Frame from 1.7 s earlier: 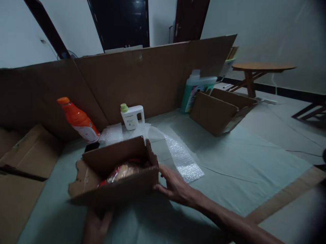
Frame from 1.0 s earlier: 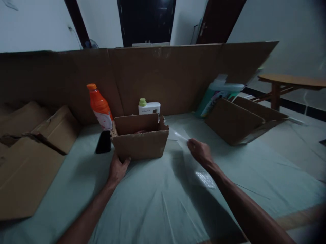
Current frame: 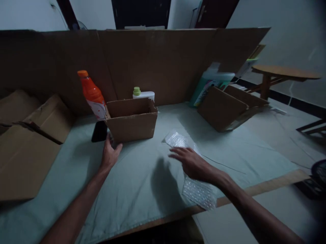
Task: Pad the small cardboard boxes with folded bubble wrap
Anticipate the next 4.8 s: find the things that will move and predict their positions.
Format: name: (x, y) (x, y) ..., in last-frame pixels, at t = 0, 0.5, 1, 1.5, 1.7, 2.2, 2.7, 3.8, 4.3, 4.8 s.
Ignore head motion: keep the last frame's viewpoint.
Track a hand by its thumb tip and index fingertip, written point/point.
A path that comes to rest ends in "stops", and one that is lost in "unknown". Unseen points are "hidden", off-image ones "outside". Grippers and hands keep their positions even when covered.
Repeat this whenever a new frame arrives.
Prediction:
bubble wrap strip: (193, 175) (166, 169) (145, 187) (131, 191) (129, 193) (130, 172) (134, 168) (135, 195) (131, 220) (126, 203)
left hand: (120, 144)/(112, 133) (134, 194)/(131, 174) (124, 190)/(124, 189) (97, 198)/(107, 192) (88, 206)/(103, 194) (96, 170)/(103, 166) (123, 173)/(125, 160) (100, 163)/(101, 157) (124, 156)/(125, 145) (128, 210)/(131, 191)
right hand: (183, 163)/(168, 155) (182, 152)/(180, 156) (150, 205)/(143, 181) (168, 155)/(168, 156) (169, 156)/(170, 154) (170, 155)/(170, 149) (135, 168)/(130, 161) (174, 199)/(165, 183) outside (160, 224)/(152, 194)

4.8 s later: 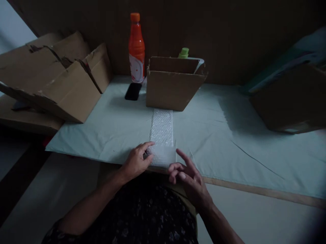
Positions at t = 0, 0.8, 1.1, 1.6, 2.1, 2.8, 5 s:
bubble wrap strip: (162, 139) (162, 134) (162, 135) (160, 137) (159, 143) (153, 143) (147, 99)
left hand: (150, 156)/(156, 145) (152, 155)/(158, 149) (152, 149)/(157, 143) (151, 151)/(155, 143) (152, 153)/(156, 143) (152, 150)/(153, 144) (137, 127)/(125, 106)
right hand: (179, 171)/(176, 151) (168, 156)/(164, 153) (171, 158)/(169, 150) (168, 155)/(166, 148) (167, 156)/(165, 148) (161, 154)/(159, 149) (202, 88)/(197, 83)

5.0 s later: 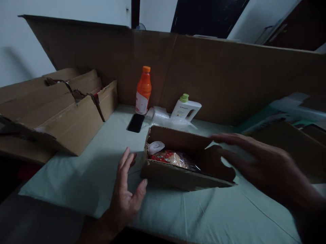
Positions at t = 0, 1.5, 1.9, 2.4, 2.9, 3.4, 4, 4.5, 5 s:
small cardboard box with snack packet: (184, 161) (102, 135) (106, 122) (115, 105) stops
small cardboard box with red packets: (290, 146) (290, 146) (290, 146) (290, 146) (290, 146) (290, 146) (290, 146) outside (263, 167)
bubble wrap strip: (156, 147) (86, 143) (95, 126) hidden hidden hidden hidden hidden hidden
left hand: (143, 178)/(133, 155) (112, 179)/(99, 164) (121, 158)/(113, 145) (130, 131)/(120, 121) unknown
right hand: (217, 154)/(208, 142) (122, 141)/(122, 131) (123, 146)/(122, 134) (124, 143)/(123, 136) (126, 144)/(122, 135) (121, 149)/(118, 147) (246, 152)/(244, 150) (301, 157)/(300, 163) (247, 205)/(251, 191)

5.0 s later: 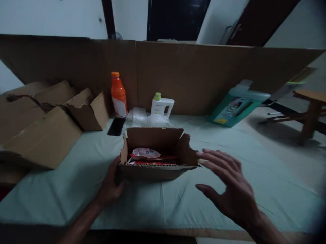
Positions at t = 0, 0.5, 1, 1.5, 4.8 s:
small cardboard box with red packets: (195, 142) (151, 148) (146, 145) (142, 148) hidden
bubble wrap strip: (157, 121) (157, 121) (157, 121) (184, 115) hidden
right hand: (196, 176)/(197, 164) (169, 169)/(167, 159) (169, 128)/(165, 121) (190, 107)/(184, 113) (172, 114)/(172, 116)

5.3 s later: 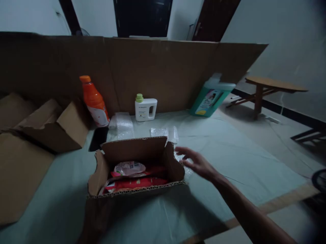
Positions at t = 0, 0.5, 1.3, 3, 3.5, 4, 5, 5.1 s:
small cardboard box with red packets: (137, 171) (137, 135) (137, 132) stops
bubble wrap strip: (184, 169) (184, 169) (184, 169) (184, 169) (184, 169) (184, 169) (171, 149) (174, 151)
bubble wrap strip: (164, 134) (164, 134) (220, 139) (140, 191) stops
left hand: (114, 194)/(105, 175) (126, 153)/(118, 143) (134, 193)/(130, 175) (106, 172)/(109, 169) (106, 174)/(109, 171) (115, 165)/(111, 150) (132, 207)/(135, 192) (139, 207)/(140, 192)
right hand: (180, 160)/(175, 148) (157, 151)/(155, 136) (222, 134)/(216, 133) unknown

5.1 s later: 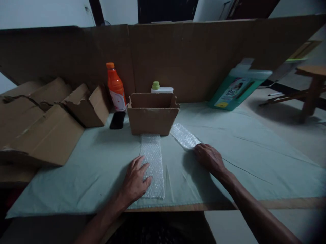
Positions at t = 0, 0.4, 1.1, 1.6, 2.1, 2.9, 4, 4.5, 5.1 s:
small cardboard box with red packets: (153, 115) (153, 115) (156, 114) (156, 108) stops
bubble wrap strip: (186, 138) (187, 161) (190, 162) (190, 162) (188, 167) (175, 163) (153, 147) (155, 147) (158, 162)
bubble wrap strip: (152, 165) (155, 174) (156, 173) (156, 173) (155, 176) (139, 160) (162, 187) (163, 179) (159, 168)
left hand: (148, 177)/(150, 166) (152, 183)/(153, 175) (142, 131)/(138, 121) (141, 133)/(136, 122) (145, 176)/(147, 163) (127, 172)/(130, 170) (159, 220)/(167, 219) (164, 205)/(168, 207) (156, 169)/(155, 171)
right hand: (196, 150)/(195, 154) (192, 164)/(191, 165) (168, 129)/(170, 129) (172, 126)/(173, 124) (181, 141)/(182, 144) (174, 147)/(175, 137) (161, 162)/(160, 158) (168, 160)/(170, 148) (177, 189)/(172, 184)

